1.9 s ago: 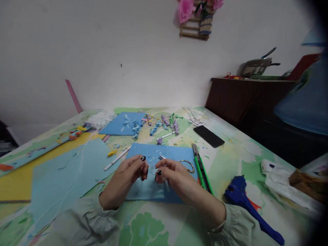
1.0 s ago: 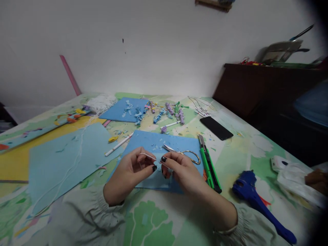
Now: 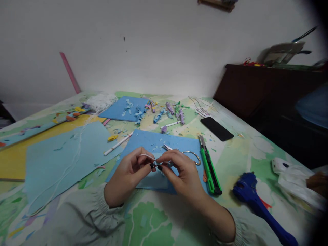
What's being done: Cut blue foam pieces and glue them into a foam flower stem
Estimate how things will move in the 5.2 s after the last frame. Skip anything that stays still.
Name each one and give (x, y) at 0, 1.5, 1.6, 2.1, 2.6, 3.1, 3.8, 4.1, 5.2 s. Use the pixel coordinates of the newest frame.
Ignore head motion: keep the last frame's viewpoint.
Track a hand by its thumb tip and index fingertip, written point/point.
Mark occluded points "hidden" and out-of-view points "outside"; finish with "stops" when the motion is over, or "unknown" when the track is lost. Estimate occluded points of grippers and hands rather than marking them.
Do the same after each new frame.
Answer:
thin white wire stem: (148, 156) (148, 158) (148, 158) (148, 157) (148, 158) (149, 159) (148, 161) (149, 163) (150, 168)
left hand: (155, 163)/(151, 165) (156, 165)/(154, 165) (156, 165)/(154, 164) (155, 166)/(152, 166) (156, 166)/(155, 165) (155, 166)/(155, 165) (154, 165)/(152, 167) (153, 166)/(147, 173) (153, 169)/(144, 181)
right hand: (163, 166)/(157, 164) (163, 163)/(157, 164) (162, 163)/(157, 164) (163, 167)/(157, 165) (164, 166)/(159, 167) (163, 167)/(158, 169) (162, 168)/(158, 168) (164, 166)/(159, 169) (164, 169)/(163, 168)

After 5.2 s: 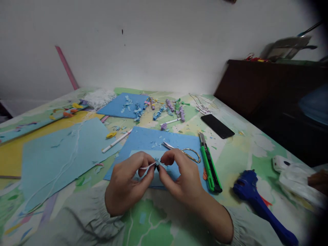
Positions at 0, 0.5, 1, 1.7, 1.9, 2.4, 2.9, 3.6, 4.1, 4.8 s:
left hand: (152, 166)/(143, 178) (151, 167)/(145, 177) (152, 166)/(147, 176) (152, 168)/(149, 178) (152, 168)/(146, 181) (149, 165)/(137, 173) (155, 164)/(139, 168) (151, 161)/(150, 164) (157, 166)/(160, 163) (156, 163)/(161, 163)
right hand: (164, 167)/(162, 165) (163, 168)/(158, 159) (164, 167)/(163, 163) (163, 167)/(158, 164) (163, 166)/(157, 165) (169, 155)/(163, 156) (161, 164)/(159, 166) (164, 163)/(163, 163) stops

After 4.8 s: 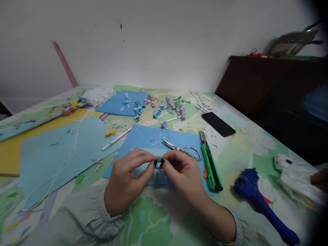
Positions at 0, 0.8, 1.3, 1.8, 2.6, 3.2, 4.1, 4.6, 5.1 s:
left hand: (155, 162)/(161, 162) (153, 166)/(159, 163) (154, 166)/(158, 165) (154, 166)/(158, 166) (154, 165)/(159, 165) (153, 163)/(157, 167) (153, 162)/(157, 165) stops
right hand: (164, 163)/(161, 163) (161, 165)/(158, 165) (162, 165)/(158, 165) (162, 166)/(159, 166) (162, 166)/(159, 170) (162, 168)/(158, 171) (162, 167)/(159, 170) (162, 165)/(159, 166) (163, 166)/(161, 168)

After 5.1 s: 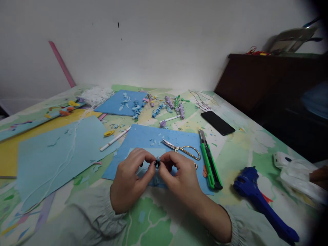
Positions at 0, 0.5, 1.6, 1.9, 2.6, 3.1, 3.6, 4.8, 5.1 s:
thin white wire stem: hidden hidden hidden hidden hidden hidden hidden (163, 185) (180, 164)
small light blue foam sheet: (152, 169) (152, 169) (152, 169) (152, 169) (152, 169) (152, 169) (152, 169) (149, 176) (153, 171)
left hand: (153, 162)/(155, 164) (152, 161)/(155, 165) (151, 155)/(154, 157) (155, 161)/(157, 157) (159, 166)/(157, 160) (156, 161)/(157, 162) (156, 162)/(156, 161) (156, 162)/(155, 162) (152, 159)/(153, 159)
right hand: (162, 166)/(160, 168) (163, 164)/(158, 167) (163, 158)/(163, 157) (164, 160)/(158, 162) (161, 162)/(156, 164) (164, 163)/(156, 164) (161, 165)/(154, 153) (171, 152)/(171, 149) (185, 149)/(181, 145)

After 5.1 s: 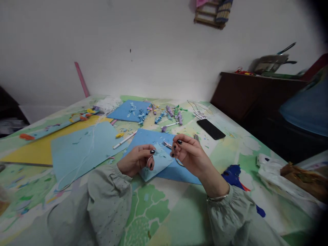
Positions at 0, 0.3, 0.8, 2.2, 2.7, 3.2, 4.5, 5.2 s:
thin white wire stem: (175, 153) (184, 147) (212, 130) (208, 118) (193, 123) (191, 123) (199, 127) (193, 128)
small light blue foam cutout: (156, 154) (158, 156) (162, 164) hidden hidden hidden hidden hidden
small light blue foam sheet: (156, 161) (158, 162) (157, 160) (141, 148) (145, 146) stops
short blue foam flower: (159, 118) (159, 118) (159, 118) (159, 118) (157, 113) (155, 110) (161, 111) (161, 111)
left hand: (156, 152)/(156, 153) (159, 155)/(158, 156) (163, 171)/(166, 168) (149, 142)/(152, 137) unknown
right hand: (179, 143)/(176, 140) (184, 146)/(178, 133) (212, 126)/(194, 126) (213, 112)/(206, 119) (198, 120)/(189, 130) (193, 121)/(185, 127) (194, 126)/(190, 127) (191, 124)/(184, 130)

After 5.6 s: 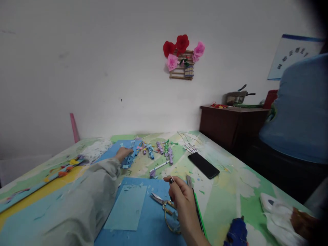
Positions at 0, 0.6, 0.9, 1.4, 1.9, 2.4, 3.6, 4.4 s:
thin white wire stem: (173, 180) (165, 187) (149, 187) (130, 187) (130, 190) (128, 196) hidden hidden
blue foam flower stalk with loops: (129, 167) (120, 220) outside (118, 238) (122, 240) outside outside outside
right hand: (171, 178)/(167, 187) (160, 188)/(157, 185) (155, 188)/(144, 188) (133, 177)/(136, 180) (133, 177)/(137, 181) (133, 190)/(131, 195) (134, 193)/(132, 197) (134, 193)/(130, 199)

